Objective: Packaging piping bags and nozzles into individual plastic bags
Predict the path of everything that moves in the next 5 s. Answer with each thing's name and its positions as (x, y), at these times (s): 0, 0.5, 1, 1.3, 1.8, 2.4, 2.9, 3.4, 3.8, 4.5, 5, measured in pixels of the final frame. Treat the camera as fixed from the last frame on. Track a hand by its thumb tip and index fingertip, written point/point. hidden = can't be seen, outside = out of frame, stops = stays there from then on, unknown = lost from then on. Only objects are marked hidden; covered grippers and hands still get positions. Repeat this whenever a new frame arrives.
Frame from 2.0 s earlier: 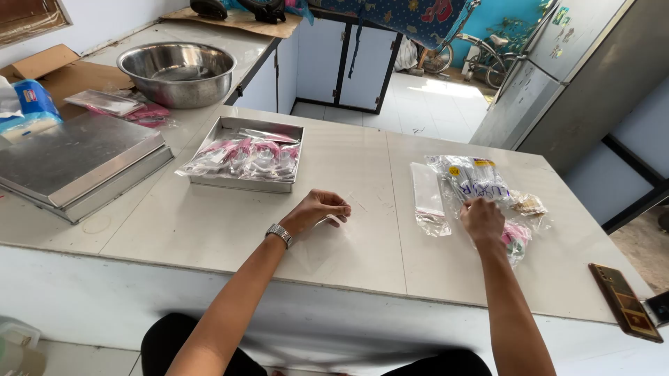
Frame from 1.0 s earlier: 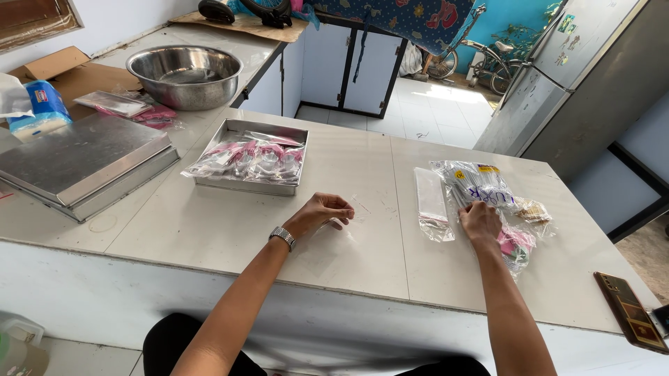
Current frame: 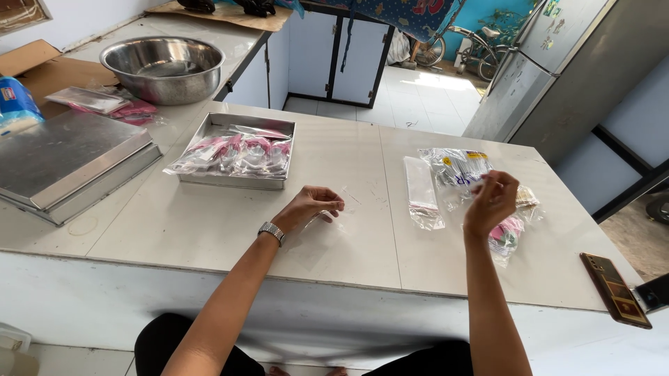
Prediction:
folded pink piping bag with green tip: hidden hidden hidden hidden hidden (497, 224) (510, 219) (462, 199) (375, 182) (363, 184) (362, 191)
translucent white plastic spoon: (476, 188) (428, 196) (422, 189) stops
clear pack of pink piping bags: (506, 235) (506, 235) (492, 231) (490, 230) (488, 227) (494, 226) (505, 223) (494, 234) stops
right hand: (494, 172)/(492, 174) (439, 204)/(439, 203) (487, 250)/(495, 242) (488, 242)/(494, 236) (489, 233)/(492, 231) (504, 225)/(503, 217) (532, 220)/(527, 211) (471, 209)/(482, 189) (381, 186)/(380, 182) (357, 189)/(361, 189) (358, 197)/(363, 195)

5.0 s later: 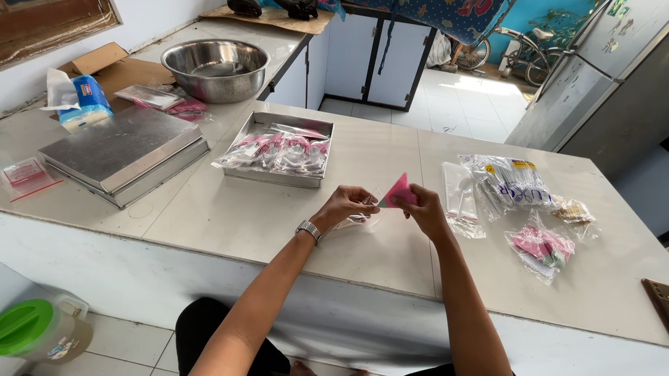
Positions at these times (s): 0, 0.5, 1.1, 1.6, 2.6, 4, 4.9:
folded pink piping bag with green tip: (398, 194) (380, 200) (377, 203) (375, 205) (369, 211) stops
translucent white plastic spoon: (462, 195) (462, 195) (462, 195) (462, 195) (461, 192) (434, 169) (409, 185)
right hand: (393, 200)/(399, 199) (389, 199)/(387, 200) (380, 209)/(381, 191) (380, 208)/(382, 189) (447, 185)/(459, 182) (429, 174)/(453, 152) (410, 184)/(420, 166)

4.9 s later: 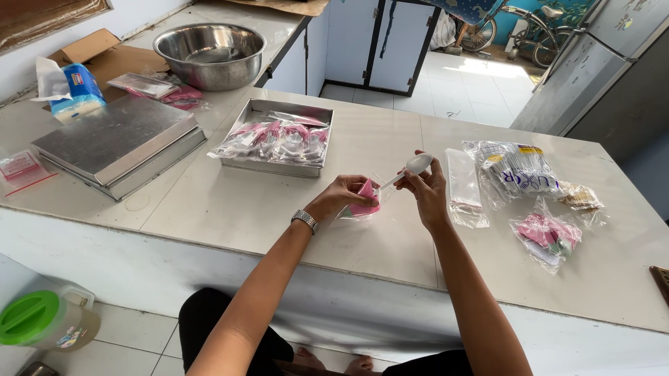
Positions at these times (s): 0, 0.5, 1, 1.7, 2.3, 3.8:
folded pink piping bag with green tip: (364, 201) (364, 201) (361, 209) (350, 221) (354, 226) (349, 218)
translucent white plastic spoon: (407, 172) (399, 175) (381, 192) (364, 197) (367, 201) (362, 192)
left hand: (377, 206)/(377, 188) (378, 207)/(379, 188) (380, 196)/(379, 187) (376, 189)/(376, 183) stops
right hand: (408, 171)/(419, 152) (402, 173)/(416, 151) (400, 173)/(394, 167) (384, 180)/(380, 173) (388, 185)/(384, 174) (612, 219)/(608, 229)

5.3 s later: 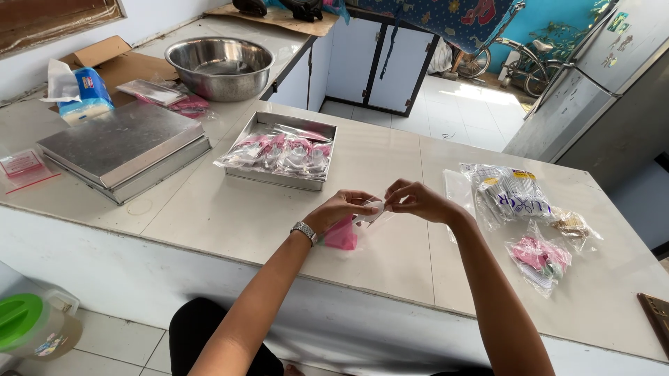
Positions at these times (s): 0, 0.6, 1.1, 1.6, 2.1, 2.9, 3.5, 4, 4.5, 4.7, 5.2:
small clear plastic bag: (353, 222) (372, 191) (378, 186) (372, 208) (368, 205) (302, 121) (300, 130) stops
folded pink piping bag with green tip: (341, 235) (364, 201) (364, 196) (365, 219) (373, 222) (315, 129) (311, 135) (312, 137) stops
translucent white plastic spoon: (364, 213) (378, 182) (381, 181) (377, 195) (365, 196) (295, 117) (294, 128) (294, 134) hidden hidden hidden
left hand: (377, 211)/(378, 202) (359, 172)/(367, 173) (359, 173)/(364, 182) (374, 196)/(373, 194) (363, 184)/(357, 169) (283, 111)/(280, 103) (282, 117)/(276, 122) (299, 135)/(274, 113) (372, 148)/(370, 148) (360, 204)/(360, 204) (346, 202)/(344, 203)
right hand: (389, 211)/(388, 211) (397, 182)/(393, 185) (394, 187)/(393, 187) (398, 185)/(393, 189) (383, 212)/(379, 201) (387, 203)/(382, 196) (369, 211)/(364, 207) (368, 209)/(363, 209) (378, 208)/(376, 210) (386, 202)/(388, 216) (471, 244)/(471, 240)

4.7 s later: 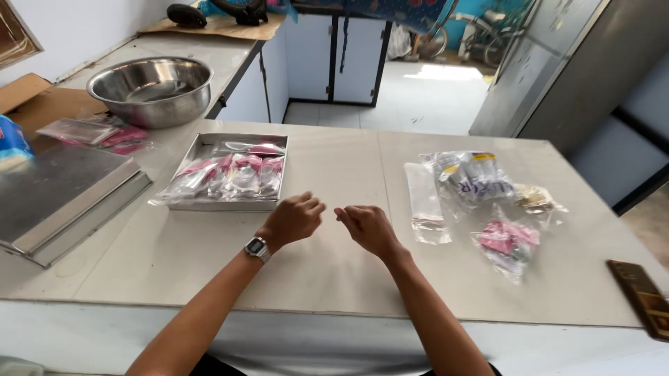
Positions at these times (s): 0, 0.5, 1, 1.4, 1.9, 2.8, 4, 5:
left hand: (315, 215)/(315, 216) (301, 215)/(299, 216) (306, 218)/(301, 216) (306, 213)/(300, 215) stops
right hand: (337, 212)/(343, 226) (434, 239)/(434, 234) (428, 238)/(430, 238) (436, 241)/(428, 240) (441, 237)/(427, 224) (424, 222)/(423, 217) (427, 223)/(429, 222) (442, 256)/(443, 255)

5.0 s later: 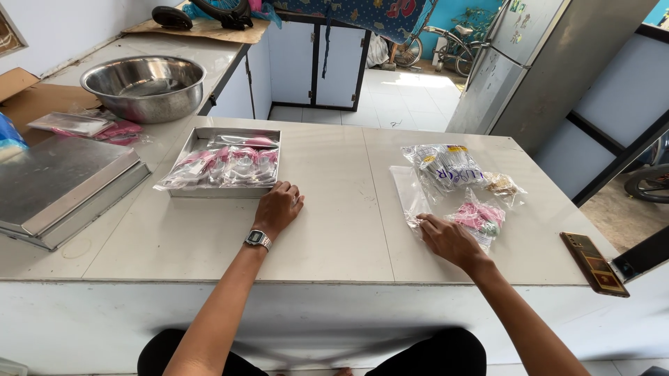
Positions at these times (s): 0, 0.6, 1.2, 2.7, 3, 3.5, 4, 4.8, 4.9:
clear pack of pink piping bags: (478, 219) (478, 219) (478, 219) (472, 217) (475, 220) (469, 220) (466, 217) stops
small clear plastic bag: (418, 201) (456, 208) (332, 217) (327, 210) stops
left hand: (301, 198)/(296, 199) (301, 199)/(296, 200) (338, 204)/(343, 202) (339, 201)/(339, 200) stops
right hand: (424, 231)/(425, 230) (474, 184)/(474, 181) (375, 184)/(368, 178) (481, 214)/(482, 216) (483, 235)/(480, 228) (476, 224)/(473, 222) (471, 223)/(473, 224) (467, 215)/(473, 221) (470, 214)/(476, 219)

